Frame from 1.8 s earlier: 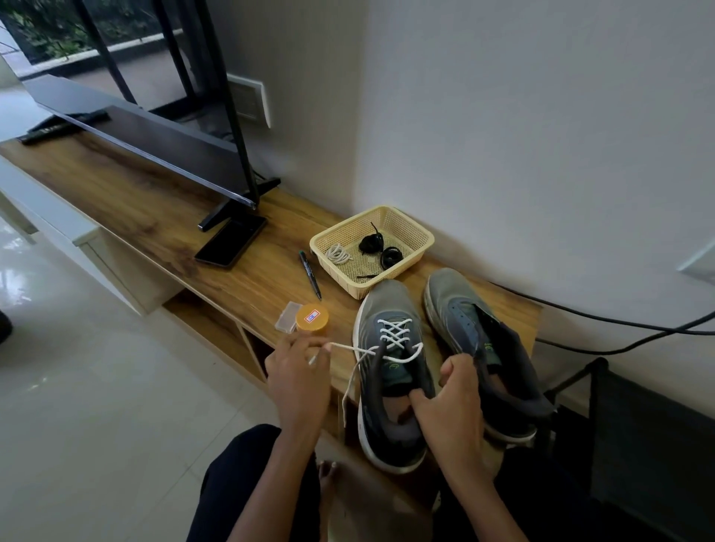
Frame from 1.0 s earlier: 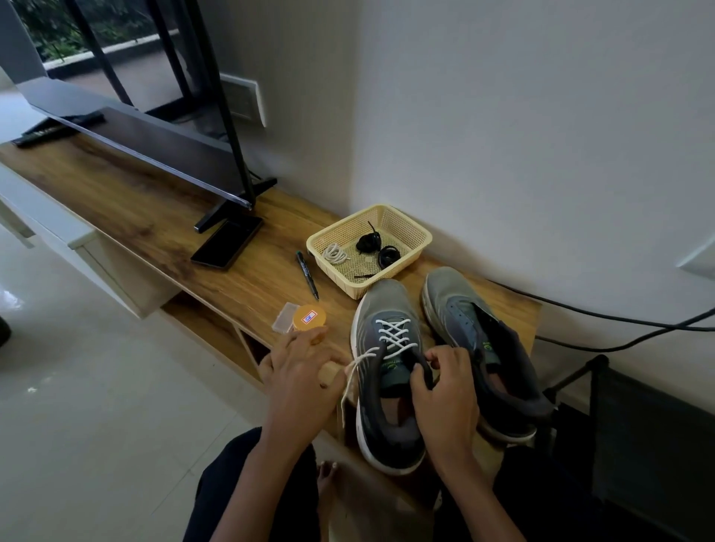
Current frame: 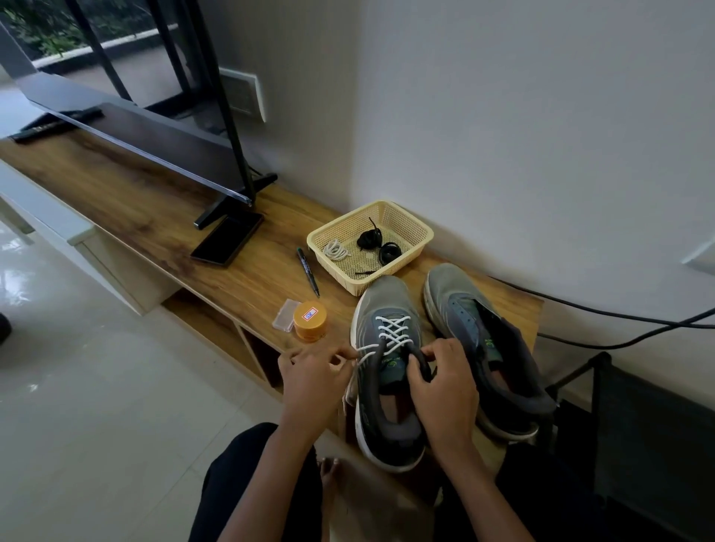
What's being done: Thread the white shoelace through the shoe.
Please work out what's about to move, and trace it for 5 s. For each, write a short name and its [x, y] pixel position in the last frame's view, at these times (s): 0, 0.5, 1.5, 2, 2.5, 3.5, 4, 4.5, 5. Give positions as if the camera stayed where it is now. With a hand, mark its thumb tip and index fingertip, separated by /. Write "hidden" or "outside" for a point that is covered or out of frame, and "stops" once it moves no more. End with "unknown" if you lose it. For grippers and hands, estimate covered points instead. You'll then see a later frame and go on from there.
white shoelace: [387, 340] [375, 341] [393, 331] [396, 326] [394, 325] [392, 328] [397, 331] [386, 346] [388, 342]
left hand: [352, 349]/[358, 346] [257, 280]/[263, 267] [406, 357]/[411, 352] [407, 356]/[408, 341] [404, 353]/[405, 338] [403, 351]/[404, 339] [400, 350]/[395, 332] [375, 388]/[362, 357] [361, 361]/[366, 347]
right hand: [413, 360]/[423, 361] [412, 358]/[423, 359] [419, 349]/[411, 352] [421, 352]/[416, 345] [421, 357]/[403, 351] [416, 346]/[409, 350] [448, 336]/[439, 339] [428, 345]/[417, 348] [432, 340]/[422, 318]

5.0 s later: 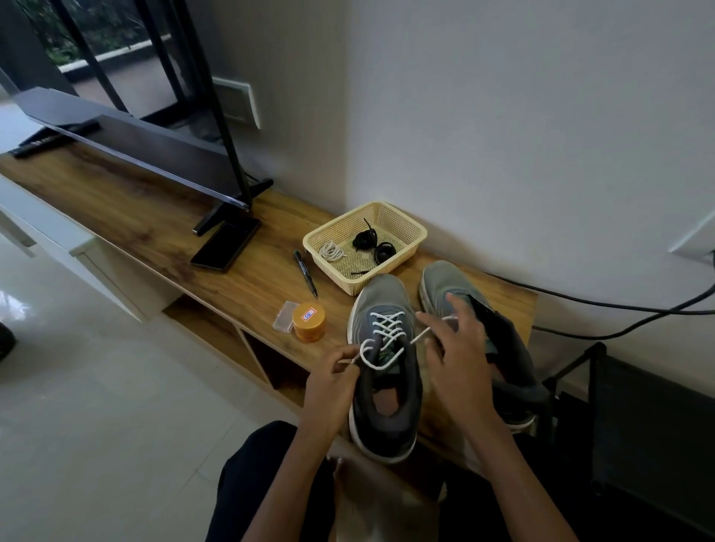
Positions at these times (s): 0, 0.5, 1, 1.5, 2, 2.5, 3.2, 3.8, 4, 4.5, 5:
left hand: [359, 358]/[364, 344] [353, 346]/[356, 343] [357, 346]/[362, 345] [349, 345]/[349, 345] [377, 361]/[386, 351] [388, 390]/[379, 416] [379, 372]/[382, 365] [322, 326]/[348, 342] [327, 307]/[353, 317] [322, 290]/[339, 289] [331, 292]/[350, 295]
right hand: [428, 335]/[417, 314] [466, 344]/[468, 343] [426, 347]/[424, 349] [431, 353]/[430, 352] [428, 355]/[419, 349] [399, 395]/[379, 380] [410, 382]/[408, 383] [423, 335]/[402, 338] [390, 282]/[376, 289] [330, 246]/[328, 245] [346, 243]/[346, 242]

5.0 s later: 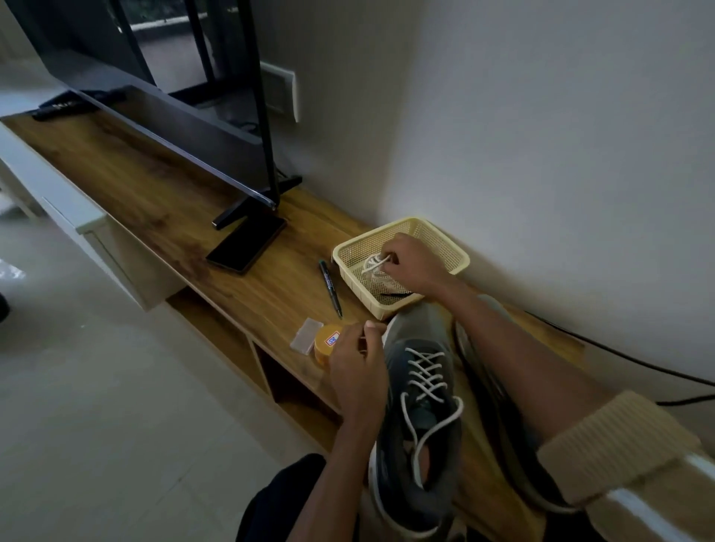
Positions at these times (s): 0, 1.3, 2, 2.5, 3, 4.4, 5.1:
white shoelace: [377, 265] outside [533, 394] [518, 354] [543, 377] [560, 370] [533, 350]
gray sneaker: [503, 405] [503, 405] [503, 405] [536, 427] [558, 481] stops
left hand: [366, 320]/[387, 327] [573, 515]/[578, 500] [509, 374]/[520, 379] [506, 333]/[502, 332] [537, 355]/[538, 353] [487, 335]/[488, 327] [468, 312]/[472, 303]
right hand: [383, 262]/[382, 261] outside [621, 412]/[620, 422] [563, 413]/[552, 388] [584, 375]/[573, 372] outside [594, 371]/[591, 372]

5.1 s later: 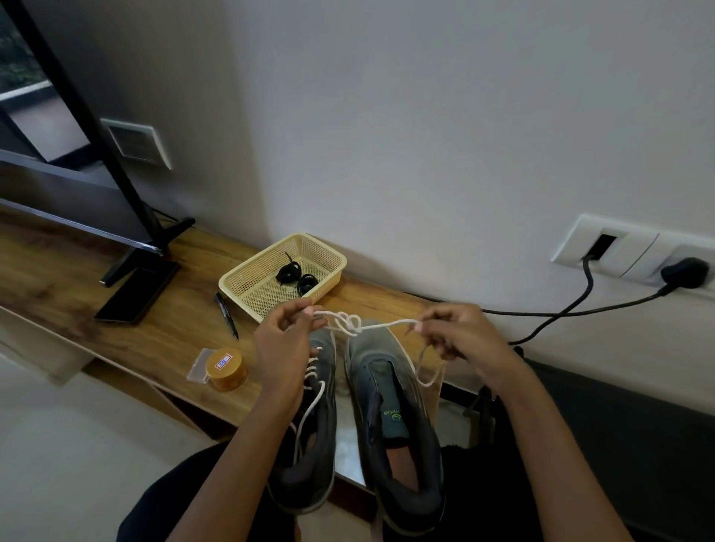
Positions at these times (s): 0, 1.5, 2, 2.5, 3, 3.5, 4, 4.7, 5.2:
white shoelace: [363, 325] [405, 358] [437, 225] [382, 311] [393, 311] [389, 310] [389, 309] [391, 311] [395, 312]
left hand: [310, 308]/[312, 299] [371, 318]/[369, 318] [357, 323]/[366, 316] [383, 361]/[387, 356] [384, 364]/[386, 356] [371, 383]/[370, 331] [378, 388]/[372, 329] [384, 347]/[387, 310] [381, 353]/[392, 341]
right hand: [415, 329]/[411, 330] [376, 313]/[372, 308] [443, 131]/[438, 134] [398, 309]/[396, 313] [423, 303]/[418, 305] [403, 358]/[402, 361] [398, 351]/[397, 356] [395, 364]/[395, 365] [388, 393]/[403, 386]

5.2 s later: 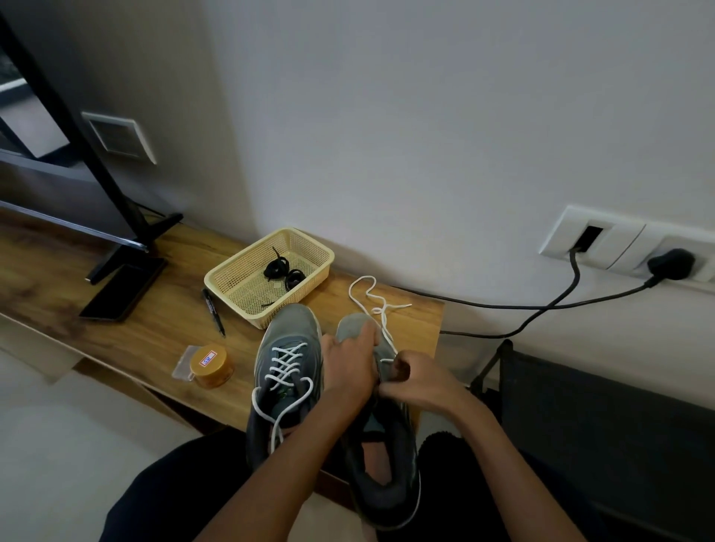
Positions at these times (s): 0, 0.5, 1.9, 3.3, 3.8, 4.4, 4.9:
white shoelace: [379, 307] [378, 314] [376, 319] [387, 346] [385, 339] [383, 330] [373, 350]
left hand: [366, 349]/[377, 337] [371, 351]/[367, 347] [341, 335]/[334, 343] [317, 323]/[318, 324] [338, 309]/[337, 302] [331, 305]/[339, 302] [342, 352]/[328, 356]
right hand: [371, 389]/[387, 381] [392, 376]/[391, 369] [386, 390]/[394, 376] [390, 387]/[396, 376] [386, 324]/[383, 327] [498, 280]/[496, 273] [366, 326]/[363, 327]

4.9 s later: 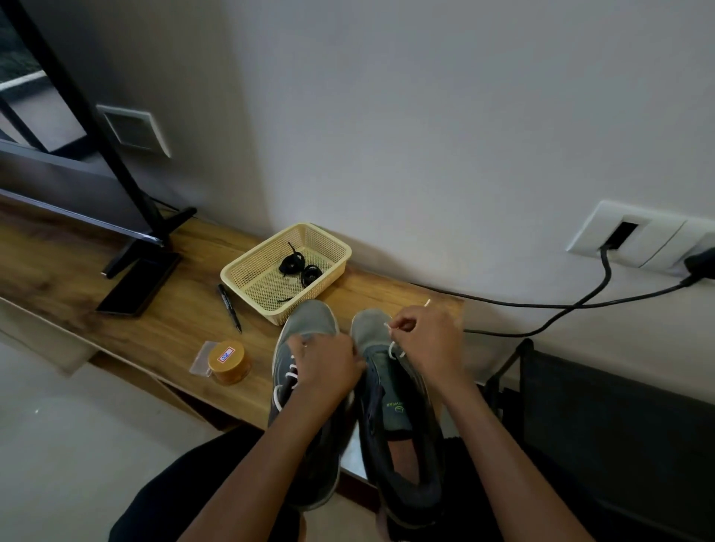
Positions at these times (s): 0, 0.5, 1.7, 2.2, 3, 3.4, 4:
white shoelace: [395, 349] [419, 327] [422, 336] stops
gray sneaker: [397, 416] [396, 416] [391, 418] [391, 418] [381, 420] stops
left hand: [363, 350]/[348, 354] [373, 352]/[358, 363] [368, 354]/[355, 366] [365, 366]/[353, 366] [345, 361]/[350, 364] [349, 361]/[359, 357] [352, 364]/[359, 361]
right hand: [388, 324]/[385, 325] [385, 352]/[379, 354] [370, 364]/[358, 363] [366, 363]/[359, 368] [369, 353]/[366, 358] [378, 363]/[376, 368] [374, 365]/[375, 375]

